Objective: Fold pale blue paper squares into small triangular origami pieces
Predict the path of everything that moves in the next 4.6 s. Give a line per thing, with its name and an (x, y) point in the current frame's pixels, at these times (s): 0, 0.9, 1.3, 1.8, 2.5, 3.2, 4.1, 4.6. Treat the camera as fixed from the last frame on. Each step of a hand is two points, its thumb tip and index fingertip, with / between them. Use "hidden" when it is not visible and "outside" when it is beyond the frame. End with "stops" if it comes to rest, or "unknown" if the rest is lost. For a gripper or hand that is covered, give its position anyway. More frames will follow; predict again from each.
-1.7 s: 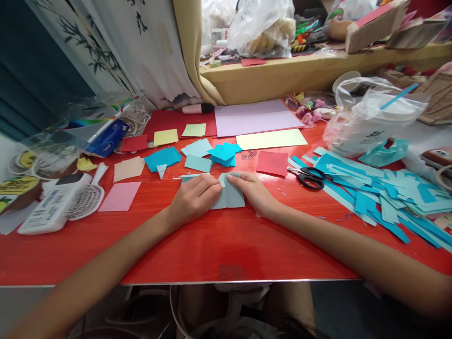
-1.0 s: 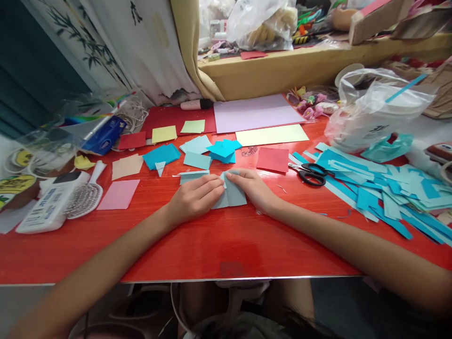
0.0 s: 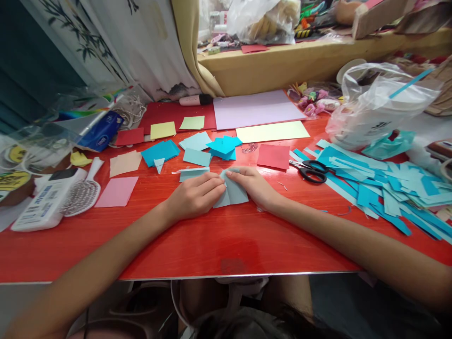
left hand: (220, 192)/(225, 193) (213, 183)/(223, 175) (217, 175)/(215, 176) (217, 177)/(214, 184) (218, 178)/(213, 184) (217, 174)/(216, 180) (214, 172)/(214, 182) (215, 170)/(208, 186)
right hand: (223, 172)/(224, 181) (224, 178)/(219, 161) (221, 183)/(214, 165) (220, 188)/(210, 169) (221, 181)/(217, 167) (221, 174)/(218, 170) (227, 173)/(216, 171) (229, 175)/(215, 178)

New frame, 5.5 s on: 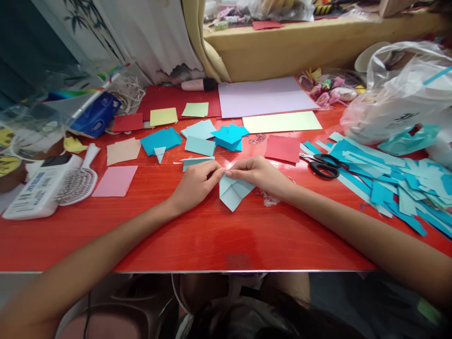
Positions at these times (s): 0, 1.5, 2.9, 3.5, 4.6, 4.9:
pale blue origami paper: (234, 189) (234, 152) (230, 171) stops
left hand: (225, 169)/(217, 182) (227, 167)/(220, 170) (218, 160)/(209, 179) (218, 159)/(218, 168) (216, 163)/(222, 161) (222, 159)/(221, 167)
right hand: (223, 172)/(231, 183) (232, 163)/(236, 150) (235, 162)/(223, 154) (236, 163)/(224, 159) (239, 167)/(223, 166) (241, 163)/(227, 163)

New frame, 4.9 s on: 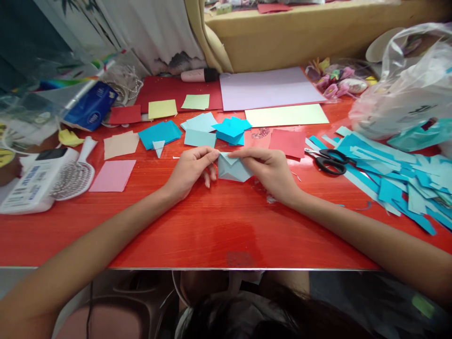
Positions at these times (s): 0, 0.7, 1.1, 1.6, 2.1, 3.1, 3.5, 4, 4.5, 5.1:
pale blue origami paper: (233, 168) (234, 178) (234, 179) (235, 180) (235, 179) (229, 146) (229, 154) (229, 159) (231, 159) (231, 164)
left hand: (223, 153)/(223, 161) (227, 163)/(227, 166) (226, 164)/(227, 168) (226, 164)/(226, 169) (227, 162)/(222, 171) (226, 163)/(216, 169) (226, 160)/(217, 168) (222, 156)/(216, 163) (222, 156)/(218, 157) (220, 158)/(224, 154)
right hand: (244, 157)/(228, 157) (228, 163)/(228, 168) (226, 164)/(235, 173) (225, 164)/(236, 174) (225, 166)/(234, 174) (236, 150)/(236, 158) (228, 161)/(233, 164) (234, 151)/(236, 162) (237, 151)/(236, 155) (240, 153)/(238, 154)

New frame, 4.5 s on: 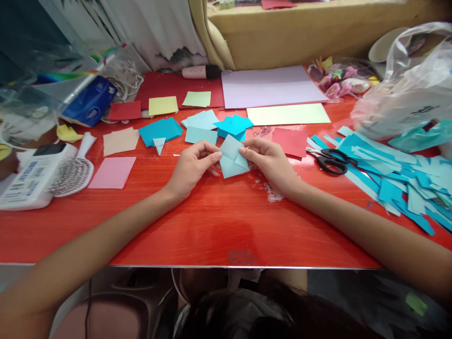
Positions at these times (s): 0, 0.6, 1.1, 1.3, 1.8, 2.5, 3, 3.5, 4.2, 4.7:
pale blue origami paper: (232, 157) (233, 162) (236, 166) (237, 169) (236, 171) (236, 171) (235, 174) (235, 177) (239, 175) (240, 167)
left hand: (224, 154)/(220, 155) (222, 156)/(226, 152) (224, 161)/(229, 162) (229, 159)/(229, 160) (230, 161)/(228, 161) (231, 164)/(226, 163) (230, 163)/(228, 162) (232, 167)/(228, 169) (232, 168)/(224, 175) (231, 168)/(227, 165)
right hand: (239, 149)/(238, 153) (242, 151)/(239, 152) (241, 153)/(236, 153) (238, 156)/(236, 155) (236, 154)/(233, 154) (236, 154)/(232, 159) (234, 155)/(233, 162) (232, 160)/(233, 166) (235, 155)/(239, 162) (238, 148)/(239, 155)

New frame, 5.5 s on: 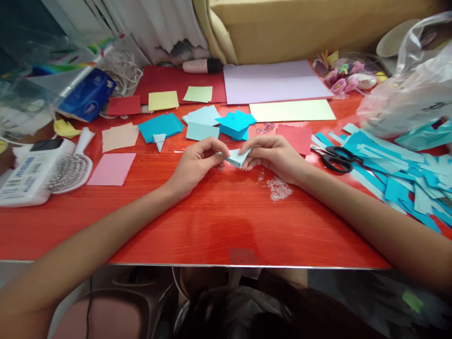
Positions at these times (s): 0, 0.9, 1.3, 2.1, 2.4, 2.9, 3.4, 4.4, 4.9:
pale blue origami paper: (238, 157) (232, 157) (233, 163) (233, 160) (231, 167) (229, 174) (231, 160) (234, 154) (233, 154)
left hand: (228, 155)/(227, 156) (233, 164)/(243, 139) (228, 159)/(232, 147) (234, 163)/(222, 172) (233, 163)/(228, 171) (235, 163)/(226, 173) (230, 161)/(230, 168) (230, 157)/(230, 153) (225, 155)/(231, 154)
right hand: (245, 152)/(240, 153) (233, 170)/(246, 160) (236, 162)/(242, 164) (237, 156)/(238, 166) (233, 167)/(239, 173) (233, 171)/(242, 176) (235, 161)/(239, 166) (240, 151)/(240, 149) (243, 151)/(238, 154)

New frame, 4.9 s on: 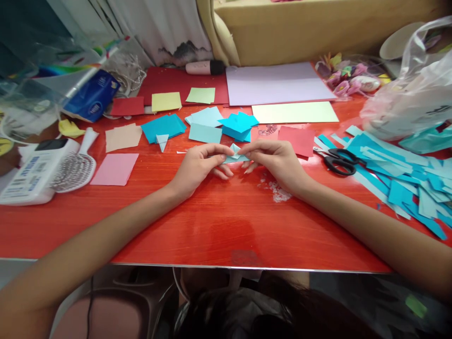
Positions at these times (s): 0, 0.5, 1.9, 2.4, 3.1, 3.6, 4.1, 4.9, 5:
pale blue origami paper: (236, 155) (235, 155) (233, 163) (236, 164) (236, 170) (236, 173) (238, 169) (236, 165) (239, 170)
left hand: (228, 156)/(234, 156) (227, 155)/(233, 156) (236, 164)/(222, 164) (236, 168)/(236, 152) (241, 174)/(231, 174) (241, 176)/(232, 180) (240, 165)/(232, 170) (242, 170)/(246, 155) (246, 179)/(258, 160)
right hand: (246, 153)/(241, 155) (243, 156)/(237, 154) (241, 157)/(238, 160) (240, 156)/(241, 154) (239, 160)/(239, 152) (234, 166)/(242, 168) (234, 167)/(246, 173) (237, 166)/(242, 180) (239, 164)/(243, 179)

